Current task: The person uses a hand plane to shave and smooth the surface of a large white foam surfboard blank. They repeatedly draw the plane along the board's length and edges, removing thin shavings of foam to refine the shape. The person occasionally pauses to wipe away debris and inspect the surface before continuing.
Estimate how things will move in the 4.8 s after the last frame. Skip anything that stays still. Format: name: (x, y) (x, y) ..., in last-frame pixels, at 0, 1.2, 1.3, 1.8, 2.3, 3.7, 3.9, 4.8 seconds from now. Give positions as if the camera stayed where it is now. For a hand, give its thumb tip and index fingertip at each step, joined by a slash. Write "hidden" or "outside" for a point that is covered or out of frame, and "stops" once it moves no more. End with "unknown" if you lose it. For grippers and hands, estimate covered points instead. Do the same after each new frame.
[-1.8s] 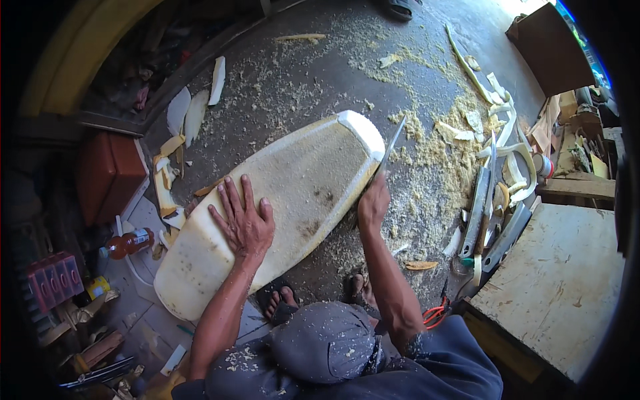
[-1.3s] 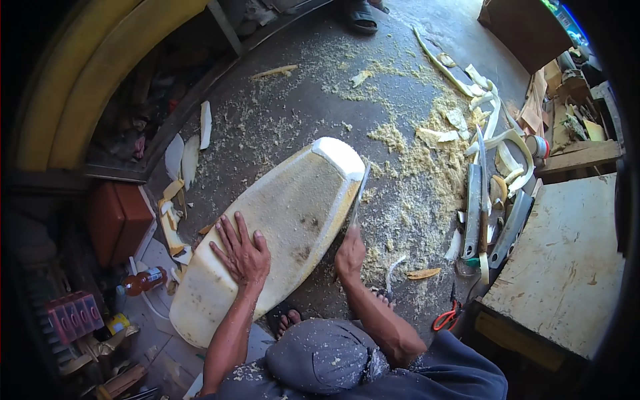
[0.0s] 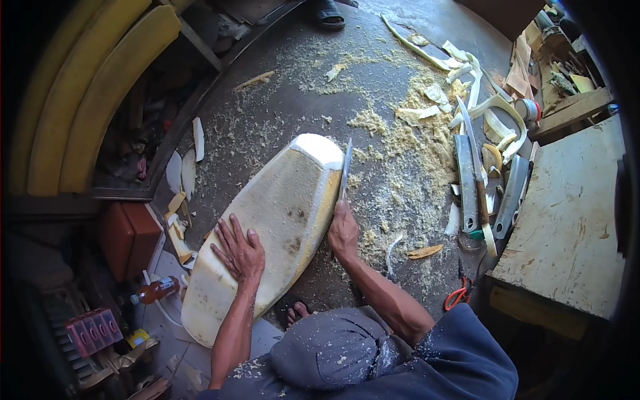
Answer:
long flat metal rasp: (344, 182) (292, 154) (321, 141) (298, 166) (282, 173) (274, 176) (317, 162) (294, 156)
right hand: (346, 205)/(342, 201) (316, 153)/(327, 159) (347, 129)/(356, 140) (335, 169)/(334, 171) (320, 174)/(329, 177) (314, 178)/(317, 179) (349, 164)/(349, 162) (314, 159)/(321, 164)

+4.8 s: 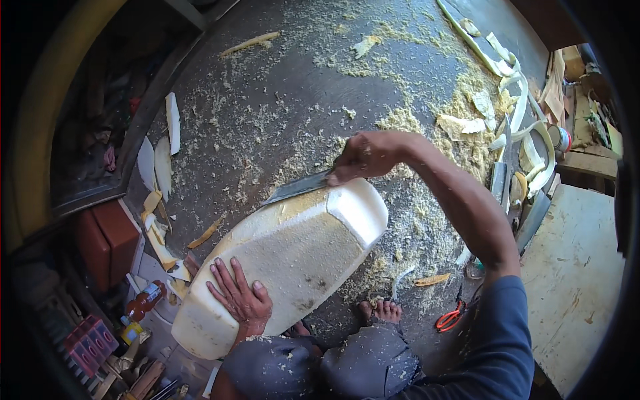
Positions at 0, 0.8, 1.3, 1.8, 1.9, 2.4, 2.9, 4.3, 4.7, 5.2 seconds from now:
white foam seat-shaped blank: (280, 264) (277, 265) (266, 271) (267, 272) (265, 268) (263, 267) (282, 230) (285, 224) (243, 295) (236, 373)
long flat metal rasp: (308, 185) (334, 169) (374, 209) (345, 192) (361, 188) (453, 202) (453, 202) (453, 202) (466, 193) (423, 202)
left hand: (254, 281)/(233, 259) (250, 282)/(227, 260) (251, 279)/(229, 259) (251, 276)/(229, 255) (249, 272)/(227, 252) (299, 329)/(301, 316) (203, 324)/(208, 316) (248, 328)/(256, 305) (159, 365)/(170, 341) unknown
right hand: (332, 177)/(336, 175) (373, 190)/(364, 180) (394, 239)/(385, 219) (375, 223)/(366, 204) (383, 220)/(376, 202) (288, 302)/(275, 280) (259, 342)/(237, 314) (390, 207)/(419, 182) (448, 211)/(454, 206) (427, 213)/(432, 211)

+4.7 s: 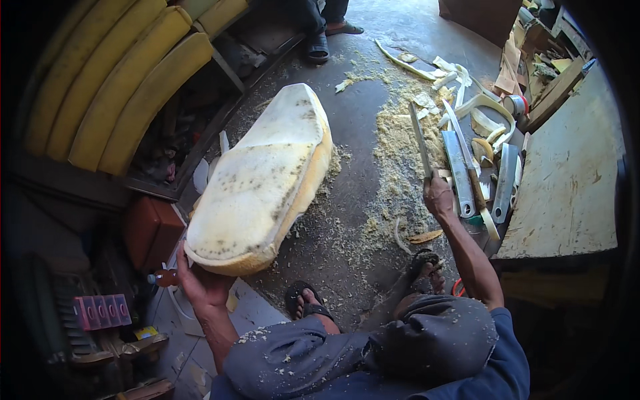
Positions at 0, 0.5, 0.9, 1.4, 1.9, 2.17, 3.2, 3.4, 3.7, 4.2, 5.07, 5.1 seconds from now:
white foam seat-shaped blank: (265, 175) (258, 121) (276, 87) (293, 144) (332, 165) (321, 183) (293, 133) (290, 115) (292, 109) (279, 120) (305, 162) (306, 161)
long flat metal rasp: (422, 150) (397, 171) (289, 247) (440, 120) (447, 183) (449, 191) (432, 184) (432, 184) (432, 184) (442, 184) (347, 162) (336, 169)
left hand: (181, 245)/(201, 226) (120, 194)/(151, 170) (143, 146)/(183, 123) (232, 226)/(253, 213) (282, 175)/(260, 134) (350, 213)/(341, 188) (233, 210)/(275, 182) (232, 190)/(279, 158) (231, 181)/(280, 147) (236, 185)/(283, 155) (296, 223)/(313, 206) (297, 222)/(312, 205)
right hand: (425, 179)/(430, 176) (412, 190)/(416, 188) (311, 249)/(312, 249) (443, 138)/(448, 144) (449, 206)/(447, 210) (453, 213)/(453, 212) (402, 151)/(357, 161) (401, 144)/(358, 141) (406, 139)/(361, 129) (435, 194)/(452, 174) (359, 184)/(349, 155) (342, 188)/(331, 161)

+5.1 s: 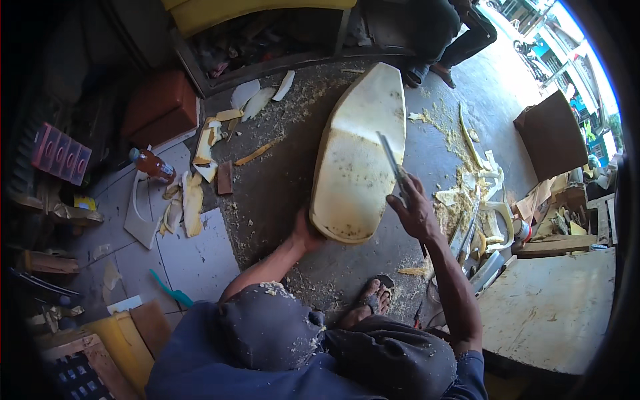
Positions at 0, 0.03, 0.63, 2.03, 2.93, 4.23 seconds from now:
white foam seat-shaped blank: (360, 152) (363, 152) (343, 156) (342, 178) (343, 179) hidden
long flat metal rasp: (400, 180) (390, 179) (304, 195) (336, 145) (341, 149) (316, 172)
left hand: (314, 196)/(336, 192) (316, 196)/(338, 191) (324, 229)/(319, 188) (331, 232)/(318, 205) (328, 234)/(320, 211) unknown
right hand: (397, 204)/(405, 176) (384, 197)/(389, 169) (282, 206)/(278, 193) (315, 162)/(309, 145) (317, 162)/(307, 150) (300, 180)/(291, 165)

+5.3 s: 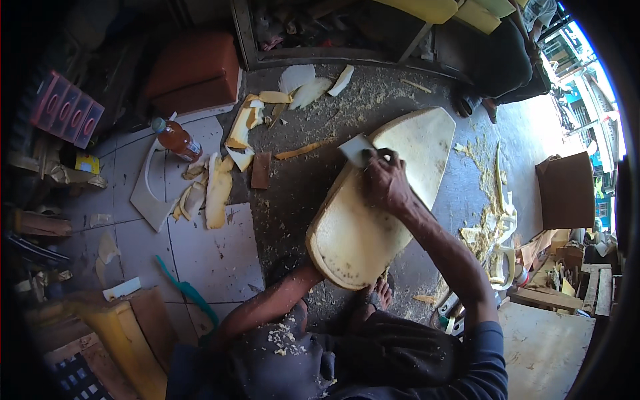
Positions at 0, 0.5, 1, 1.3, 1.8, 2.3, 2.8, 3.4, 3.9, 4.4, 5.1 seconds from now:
white foam seat-shaped blank: hidden hidden hidden hidden (374, 190) (378, 181) (387, 194) (389, 195) (388, 194) (402, 191) (397, 209)
long flat metal rasp: (385, 180) (341, 245) (383, 198) (381, 197) (376, 213) (363, 248) (397, 192) (406, 191) (385, 191) (379, 167) (322, 180)
right hand: (357, 191)/(356, 170) (331, 228)/(328, 209) (364, 195)/(362, 178) (350, 211)/(348, 190) (355, 205)/(360, 184) (343, 253)/(344, 237) (370, 192)/(371, 181) (374, 193)/(373, 177) (365, 187)/(361, 163) (400, 185)/(360, 159) (331, 183)/(303, 199)

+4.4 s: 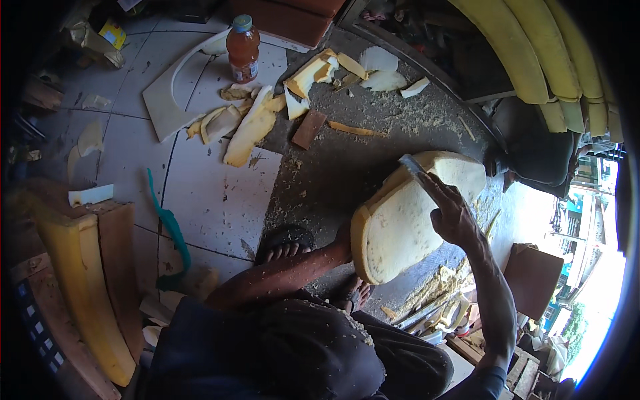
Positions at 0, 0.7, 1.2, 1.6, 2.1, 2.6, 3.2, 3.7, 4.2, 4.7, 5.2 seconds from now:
white foam seat-shaped blank: (416, 212) (404, 224) (406, 228) (406, 230) (408, 232) (406, 233) (395, 217) (395, 207) (437, 218) (446, 227) (448, 232)
long flat metal rasp: (432, 190) (384, 175) (362, 196) (411, 154) (431, 165) (436, 173) (464, 213) (410, 240) (434, 277) (379, 309) (405, 299)
left hand: (386, 246)/(388, 223) (388, 253)/(390, 229) (384, 252)/(385, 227) (384, 255)/(387, 230) (382, 260)/(385, 236) (377, 262)/(380, 237) (369, 229)/(369, 210) (317, 177)/(317, 175) (372, 246)/(399, 213) (394, 271)/(418, 279) (390, 276)/(416, 285)
right hand: (439, 213)/(423, 175) (389, 183)/(357, 183) (383, 196)/(344, 192) (392, 179)/(370, 169) (423, 183)/(398, 175) (425, 187)/(401, 174) (464, 231)/(467, 194) (403, 255)/(421, 226) (447, 269)/(449, 265) (391, 306)/(387, 300) (420, 294)/(407, 287)

